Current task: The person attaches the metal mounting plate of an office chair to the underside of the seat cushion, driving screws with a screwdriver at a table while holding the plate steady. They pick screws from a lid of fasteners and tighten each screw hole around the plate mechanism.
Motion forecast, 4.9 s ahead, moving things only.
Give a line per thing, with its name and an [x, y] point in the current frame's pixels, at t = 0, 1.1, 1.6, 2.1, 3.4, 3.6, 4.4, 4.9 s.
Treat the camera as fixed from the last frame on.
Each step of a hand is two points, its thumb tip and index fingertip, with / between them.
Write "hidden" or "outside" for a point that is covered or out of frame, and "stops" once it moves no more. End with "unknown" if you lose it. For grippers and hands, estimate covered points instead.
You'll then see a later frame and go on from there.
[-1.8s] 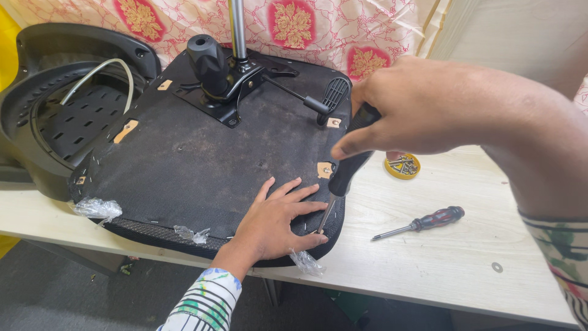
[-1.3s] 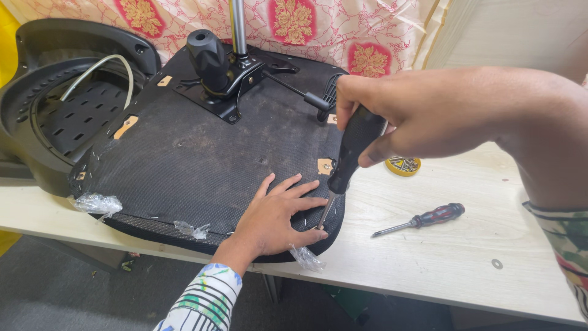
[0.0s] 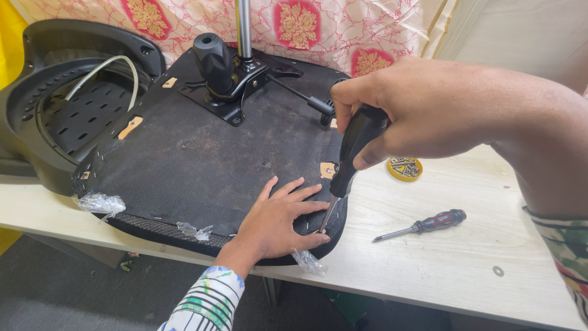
black-handled screwdriver: [348, 168] [348, 170] [351, 171] [353, 167] [352, 167] [352, 172] [357, 168] [363, 173]
left hand: [329, 243]/[325, 211] [330, 244]/[327, 210] [329, 244]/[328, 211] [330, 243]/[327, 211] [331, 243]/[328, 211] [329, 243]/[327, 212] [329, 262]/[335, 206] [325, 261]/[333, 206]
right hand: [361, 164]/[358, 133] [352, 162]/[373, 136] [373, 169]/[362, 138] [344, 136]/[369, 119] [364, 161]/[370, 131] [342, 152]/[370, 134] [369, 161]/[384, 133] [385, 167]/[371, 132]

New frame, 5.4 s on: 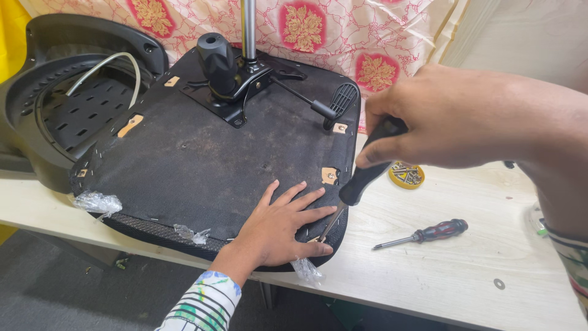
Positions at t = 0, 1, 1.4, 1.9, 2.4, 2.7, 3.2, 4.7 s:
right hand: [365, 157]/[386, 142] [345, 162]/[377, 147] [366, 173]/[357, 153] [348, 146]/[386, 133] [388, 156]/[368, 130] [347, 135]/[408, 137] [390, 155]/[383, 133] [376, 139]/[374, 123]

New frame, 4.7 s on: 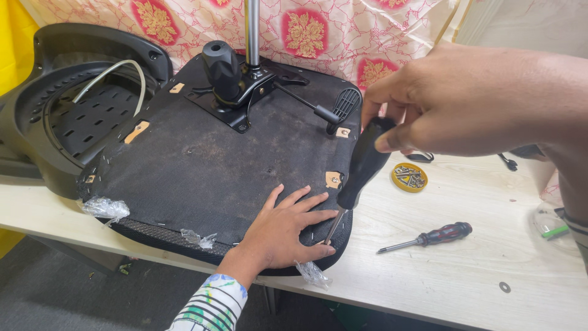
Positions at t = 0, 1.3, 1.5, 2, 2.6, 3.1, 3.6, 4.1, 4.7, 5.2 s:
black-handled screwdriver: [356, 180] [354, 179] [351, 171] [377, 154] [381, 163] [382, 157] [401, 140] [251, 101] [182, 90] [185, 85]
black metal chair mounting plate mechanism: [243, 89] [243, 89] [243, 89] [243, 89] [243, 89] [243, 89] [243, 89] [243, 89] [247, 100] [245, 102]
long silver screw: hidden hidden hidden hidden [394, 185] [373, 163] [347, 135] [314, 99] [252, 135] [250, 134]
left hand: [335, 253]/[334, 217] [337, 253]/[336, 219] [333, 253]/[335, 237] [366, 181]/[370, 191] [383, 177]/[375, 187] [387, 179]/[382, 182] [398, 153]/[387, 159] [237, 118]/[232, 116] [194, 98]/[191, 104] [194, 97]/[196, 109]
right hand: [379, 144]/[377, 128] [335, 162]/[337, 128] [355, 140]/[364, 127] [417, 102]/[410, 104] [402, 190]/[398, 181] [397, 193]/[395, 188] [400, 153]/[395, 155] [327, 94]/[323, 89] [259, 131]/[261, 132] [255, 129]/[257, 132]

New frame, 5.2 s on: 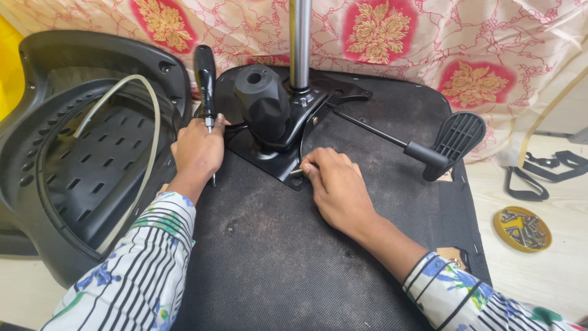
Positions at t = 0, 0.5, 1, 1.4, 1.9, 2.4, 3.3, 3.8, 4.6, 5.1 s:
black-handled screwdriver: [208, 103] [219, 122] [242, 136] [246, 147] [245, 148] [232, 145] [246, 151] [238, 155] [236, 156] [238, 167]
black metal chair mounting plate mechanism: [287, 124] [298, 134] [315, 146] [316, 150] [318, 155] [316, 154] [323, 160] [319, 165] [316, 167] [315, 173]
long silver screw: [298, 171] [315, 166] [338, 174] [345, 178] [357, 179] [368, 195] [385, 206] [381, 214] [375, 212] [376, 213]
left hand: [220, 117]/[222, 130] [228, 136]/[228, 144] [246, 156]/[236, 164] [251, 167]/[242, 171] [248, 169]/[247, 173] [238, 165]/[239, 169] [248, 172]/[253, 181] [240, 179]/[245, 186] [239, 177]/[241, 187] [249, 184]/[258, 175]
right hand: [305, 166]/[306, 166] [313, 169]/[326, 165] [339, 178]/[345, 172] [349, 184]/[355, 177] [361, 186]/[366, 182] [369, 197]/[375, 193] [386, 211]/[388, 201] [385, 221]/[382, 207] [381, 217]/[375, 206] [377, 219]/[372, 207]

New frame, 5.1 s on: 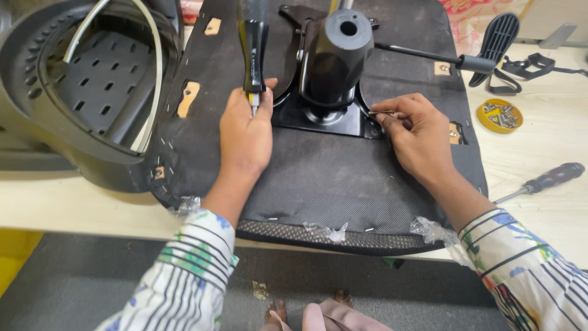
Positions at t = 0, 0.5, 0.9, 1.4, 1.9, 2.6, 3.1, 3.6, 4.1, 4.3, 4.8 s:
black-handled screwdriver: [254, 74] [256, 85] [257, 85] [267, 84] [273, 85] [276, 87] [274, 93] [344, 95] [474, 60] [484, 62] [468, 53]
long silver screw: [379, 113] [375, 123] [373, 123] [376, 127] [378, 126] [373, 131] stops
left hand: [267, 89]/[273, 83] [266, 102]/[269, 103] [267, 102]/[271, 104] [282, 101]/[287, 101] [288, 101]/[295, 103] [290, 102]/[296, 104] [289, 108]/[296, 110] [343, 120]/[348, 117] [391, 142]/[372, 104] [384, 143]/[369, 123] [373, 133]/[372, 123]
right hand: [380, 119]/[375, 109] [372, 135]/[364, 132] [363, 135]/[363, 124] [385, 130]/[371, 119] [386, 128]/[383, 118] [371, 125]/[384, 121] [376, 130]/[370, 123] [363, 117]/[375, 115] [490, 43]/[503, 22] [511, 43]/[542, 12] [485, 38]/outside

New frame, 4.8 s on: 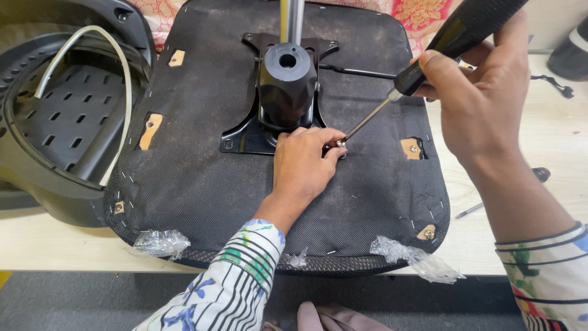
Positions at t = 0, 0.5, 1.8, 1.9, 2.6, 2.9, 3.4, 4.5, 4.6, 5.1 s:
black-handled screwdriver: [420, 72] [395, 64] [398, 76] [400, 76] [404, 72] [399, 72] [410, 78] [399, 73] [396, 70] [387, 77]
right hand: [433, 57]/[468, 13] [406, 56]/outside [426, 62]/[418, 11] [431, 56]/[434, 29] [415, 37]/[464, 26] [423, 63]/[428, 0] [417, 55]/[437, 23] [415, 53]/[438, 24] [398, 34]/[462, 24] [408, 71]/[417, 26]

